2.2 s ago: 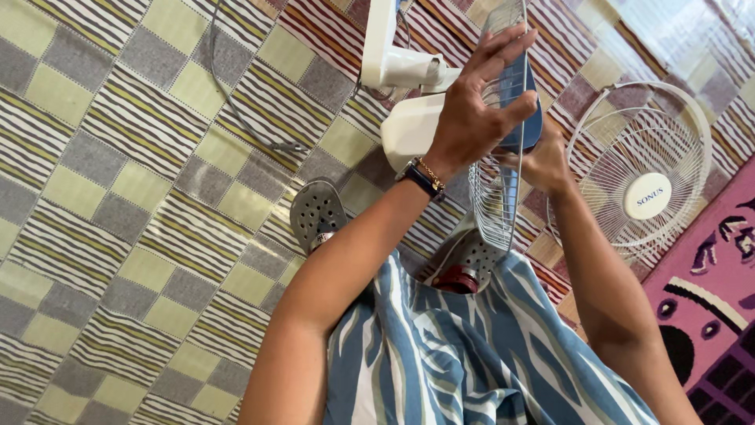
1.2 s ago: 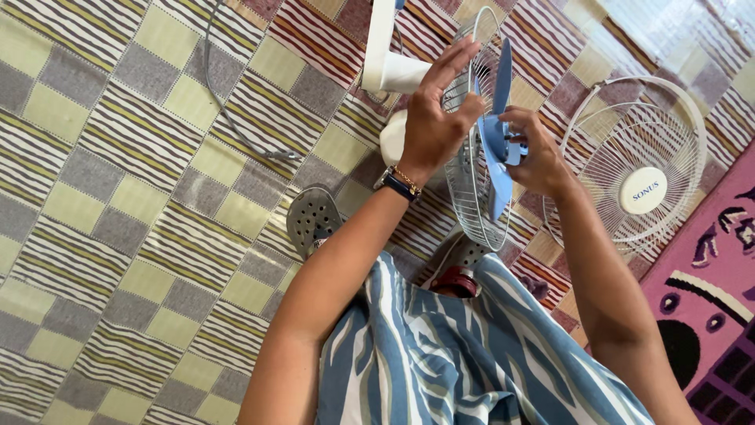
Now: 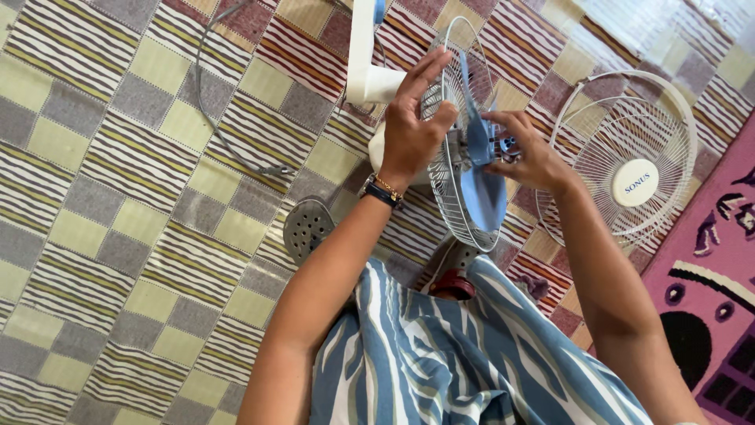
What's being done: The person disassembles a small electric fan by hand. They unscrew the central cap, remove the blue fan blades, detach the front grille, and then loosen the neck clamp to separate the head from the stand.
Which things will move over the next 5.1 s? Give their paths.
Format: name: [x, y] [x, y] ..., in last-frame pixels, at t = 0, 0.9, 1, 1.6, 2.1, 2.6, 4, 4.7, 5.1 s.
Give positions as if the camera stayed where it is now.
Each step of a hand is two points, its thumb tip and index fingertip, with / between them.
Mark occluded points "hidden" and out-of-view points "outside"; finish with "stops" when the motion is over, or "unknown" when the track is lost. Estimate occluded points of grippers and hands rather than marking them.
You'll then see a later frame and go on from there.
small blue blade cap: [506, 146] [502, 140] [503, 137] [496, 140] [496, 145] [489, 144] [490, 149] [485, 145] [491, 149]
left hand: [449, 102]/[446, 53] [453, 104]/[449, 55] [452, 105]/[448, 56] [447, 110]/[444, 63] [444, 109]/[443, 61] [438, 111]/[436, 68] stops
right hand: [484, 175]/[483, 117] [483, 138]/[491, 120] [482, 143]/[491, 118] [472, 155]/[489, 125] [484, 146]/[488, 141] [466, 168]/[485, 126] [481, 173]/[475, 126] [473, 162]/[479, 128] [476, 173]/[475, 119]

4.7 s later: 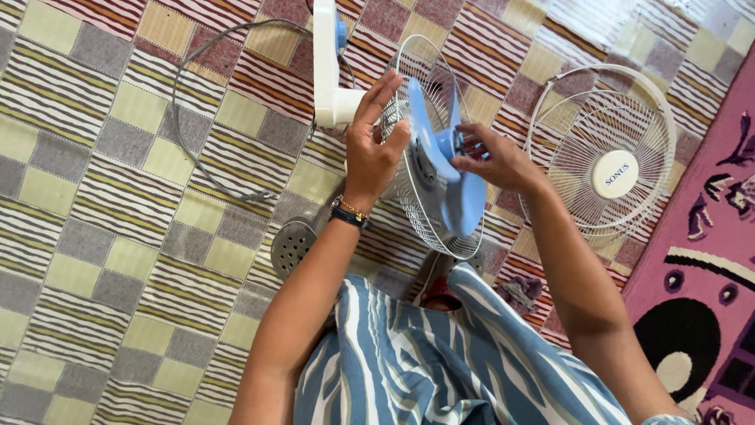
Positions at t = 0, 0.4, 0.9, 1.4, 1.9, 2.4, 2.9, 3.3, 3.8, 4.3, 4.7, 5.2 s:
right hand: [454, 162]/[458, 127] [457, 174]/[451, 120] [471, 173]/[456, 125] [456, 176]/[459, 114] [463, 157]/[461, 126] [462, 151]/[461, 122] [451, 168]/[450, 123] [452, 156]/[451, 120] [453, 174]/[453, 120] [453, 177]/[450, 122] [463, 157]/[462, 119] [449, 176]/[447, 125]

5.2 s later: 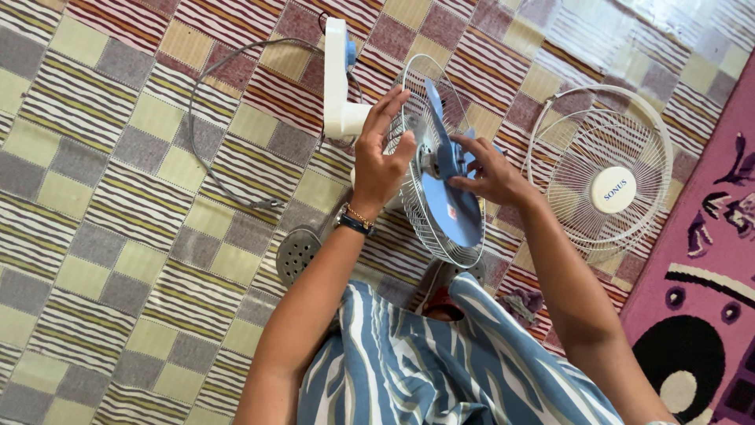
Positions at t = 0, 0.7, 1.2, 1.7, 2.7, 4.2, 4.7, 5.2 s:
white fan body with rear grille: [381, 146] [380, 148] [380, 146] [379, 147] [378, 147] [409, 151] stops
blue fan blades: [449, 162] [449, 163] [446, 161] [447, 163] [448, 164] [541, 147] [565, 154] [554, 145]
left hand: [411, 134]/[406, 92] [406, 133]/[401, 88] [405, 131]/[401, 87] [404, 132]/[401, 88] [404, 132]/[400, 87] [394, 134]/[394, 90] [385, 133]/[385, 89] [382, 146]/[373, 94]
right hand: [452, 186]/[450, 138] [461, 158]/[458, 137] [447, 173]/[452, 136] [456, 168]/[457, 146] [451, 197]/[445, 136] [579, 144]/[550, 121] [580, 161]/[558, 141] [571, 165]/[553, 149]

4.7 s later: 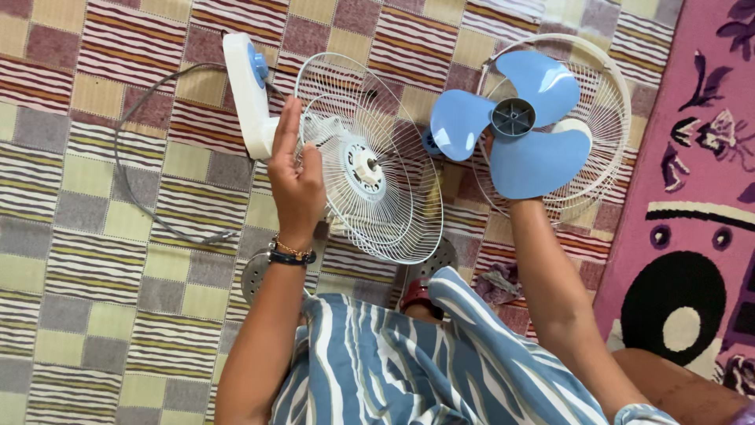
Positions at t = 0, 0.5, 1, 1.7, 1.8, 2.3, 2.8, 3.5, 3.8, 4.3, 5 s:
white fan body with rear grille: [342, 156] [345, 158] [342, 158] [330, 166] [333, 168] [321, 176] [339, 168] [345, 168] [333, 159] [322, 151] [314, 149]
blue fan blades: [513, 118] [507, 108] [493, 112] stops
left hand: [307, 147]/[295, 101] [311, 160]/[289, 107] [310, 158]/[286, 103] [284, 184]/[261, 124] [273, 192]/[251, 131] [238, 213]/[222, 159] [240, 192]/[245, 163] [291, 168]/[284, 129] [292, 159]/[266, 138] [291, 183]/[262, 153] [285, 196]/[262, 171]
right hand: [533, 120]/[507, 104] [531, 124]/[509, 111] [543, 180]/[537, 179] [430, 169]/[434, 161] [431, 168]/[427, 161] [433, 150]/[413, 146] [432, 134]/[414, 134] [433, 130]/[432, 132] [442, 126]/[436, 116] [459, 97]/[433, 102] [362, 147]/[344, 142]

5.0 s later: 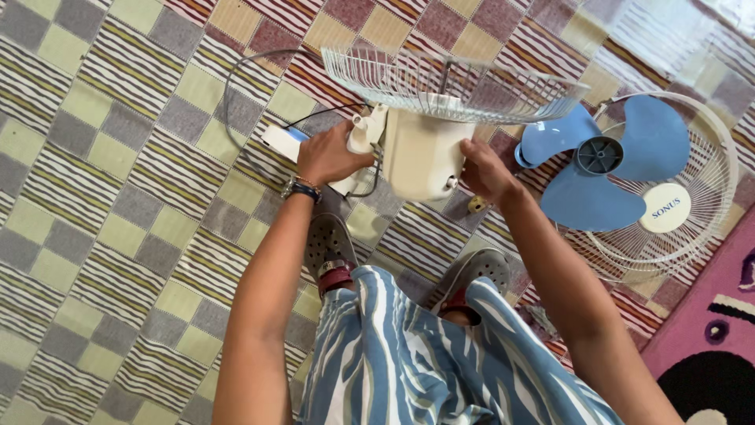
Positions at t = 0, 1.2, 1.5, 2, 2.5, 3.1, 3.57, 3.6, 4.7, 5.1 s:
white fan body with rear grille: [415, 128] [442, 120] [453, 131] [462, 134] [471, 133] [459, 116] [462, 106] [463, 106] [453, 110] [462, 123]
left hand: [373, 160]/[356, 131] [403, 125]/[374, 91] [418, 141]/[398, 103] [410, 157]/[402, 139] [407, 174]/[393, 146] [418, 191]/[387, 149] [427, 194]/[392, 161] [427, 193]/[392, 162] [414, 200]/[415, 185] [419, 207]/[426, 191]
right hand: [465, 140]/[440, 131] [517, 147]/[483, 125] [513, 157]/[486, 134] [489, 175]/[468, 154] [494, 169]/[481, 145] [477, 149]/[478, 122] [481, 133]/[477, 109] [481, 133]/[479, 108] [482, 120]/[458, 122] [473, 148]/[464, 167]

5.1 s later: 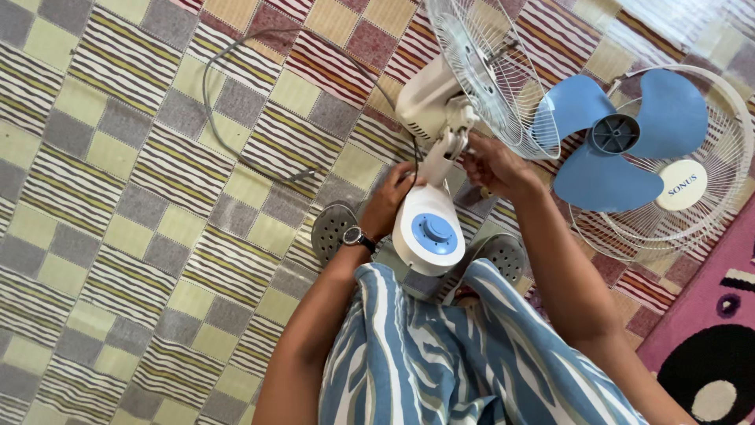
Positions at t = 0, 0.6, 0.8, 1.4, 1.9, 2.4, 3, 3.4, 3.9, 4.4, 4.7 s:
left hand: [415, 196]/[422, 179] [426, 166]/[411, 140] [464, 189]/[444, 134] [448, 174]/[433, 133] [448, 177]/[434, 135] [449, 182]/[434, 131] [449, 184]/[434, 132] [450, 185]/[435, 134] [447, 182]/[433, 137] stops
right hand: [468, 131]/[460, 152] [482, 142]/[474, 147] [480, 143]/[472, 154] [464, 145]/[460, 155] [456, 160]/[458, 143] [470, 147]/[464, 160] [464, 155]/[454, 160] [470, 156]/[454, 167] [467, 161]/[461, 150] [474, 159]/[462, 157] [468, 171]/[466, 157]

